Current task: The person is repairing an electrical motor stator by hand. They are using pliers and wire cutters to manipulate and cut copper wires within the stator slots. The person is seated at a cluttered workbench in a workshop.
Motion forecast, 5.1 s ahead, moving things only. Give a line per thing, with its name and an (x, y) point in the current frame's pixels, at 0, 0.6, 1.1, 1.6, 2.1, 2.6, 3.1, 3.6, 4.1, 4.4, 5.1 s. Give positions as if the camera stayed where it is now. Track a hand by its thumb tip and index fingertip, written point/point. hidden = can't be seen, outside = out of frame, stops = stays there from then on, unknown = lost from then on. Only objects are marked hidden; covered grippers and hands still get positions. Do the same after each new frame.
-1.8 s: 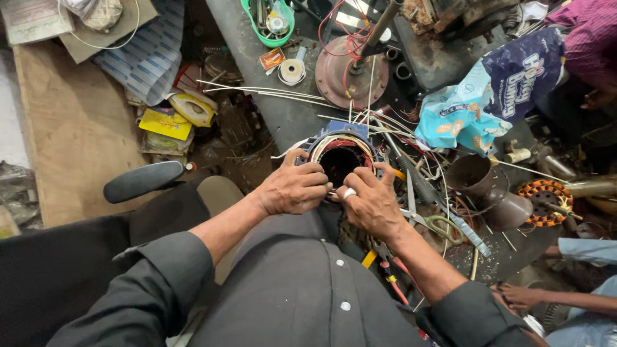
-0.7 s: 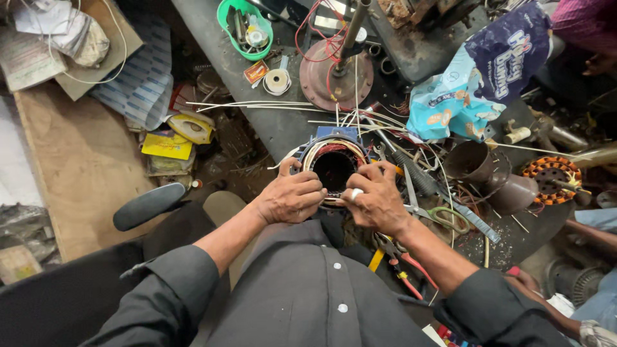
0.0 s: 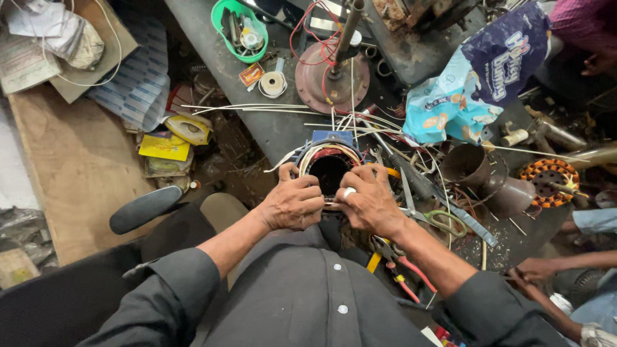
left hand: (321, 209)/(315, 207) (317, 211)/(334, 203) (304, 210)/(323, 206) (317, 200)/(329, 195) (309, 200)/(314, 185) (307, 212)/(323, 202) (315, 203)/(324, 193) (311, 199)/(328, 195) (242, 185)/(232, 169) (272, 164)/(269, 152) (318, 152)/(309, 117)
right hand: (338, 207)/(339, 201) (354, 205)/(349, 190) (347, 200)/(346, 191) (355, 198)/(349, 180) (347, 200)/(337, 193) (359, 210)/(334, 203) (347, 197)/(343, 186) (343, 202)/(347, 188) (407, 240)/(414, 231) (361, 195)/(370, 190) (378, 178)/(386, 170)

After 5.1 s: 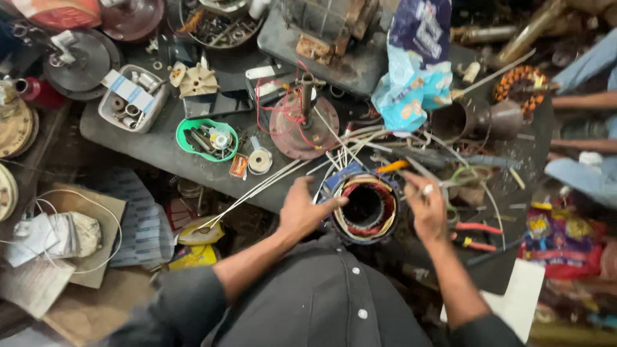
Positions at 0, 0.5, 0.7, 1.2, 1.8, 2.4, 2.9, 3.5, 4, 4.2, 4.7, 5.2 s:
blue motor stator with copper windings: (362, 205) (357, 214) (374, 233) (367, 208) (357, 197) (357, 197) (357, 197) (370, 208) (359, 205) (357, 202) (355, 202) (362, 207)
thin piece of copper wire: hidden hidden hidden hidden (400, 214) (415, 189) hidden hidden hidden hidden hidden hidden
left hand: (340, 202)/(310, 176) (336, 213)/(331, 172) (355, 213)/(361, 175) (365, 189)/(399, 175) (289, 168)/(285, 155) (347, 248)/(342, 235) (355, 239)/(342, 224) (386, 197)/(398, 198) (381, 199)/(386, 196) (380, 198)/(382, 192) (377, 193)/(382, 190) (377, 203)/(398, 191)
right hand: (401, 188)/(402, 176) (376, 211)/(389, 182) (388, 231)/(405, 208) (383, 230)/(401, 217) (407, 215)/(408, 212) (426, 180)/(427, 179) (410, 184)/(397, 180) (436, 183)/(431, 176) (454, 203)/(452, 198) (449, 206)/(448, 202) (438, 212)/(438, 208) (433, 211)/(431, 206)

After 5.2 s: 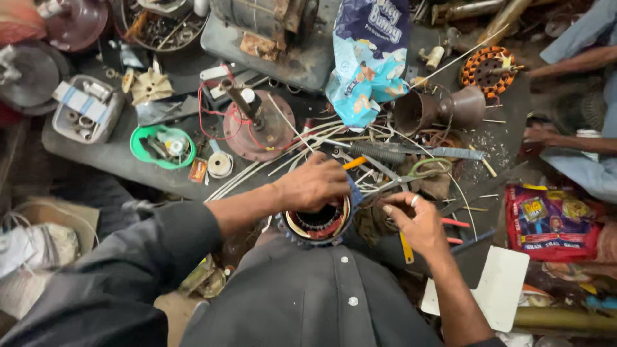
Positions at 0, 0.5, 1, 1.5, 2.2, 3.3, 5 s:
blue motor stator with copper windings: (316, 209) (323, 205) (318, 196) stops
thin piece of copper wire: hidden (378, 191) (366, 194) (390, 191) (379, 211) (365, 204) hidden
left hand: (329, 205)/(347, 191) (338, 195)/(345, 191) (350, 209)/(341, 196) (391, 198)/(385, 191) (377, 238)/(386, 229) (363, 216)/(360, 217) (376, 211)/(380, 203)
right hand: (389, 208)/(388, 202) (390, 190)/(382, 185) (390, 190)/(385, 183) (390, 201)/(393, 180) (393, 195)/(389, 175) (369, 207)/(366, 191) (380, 156)/(375, 153)

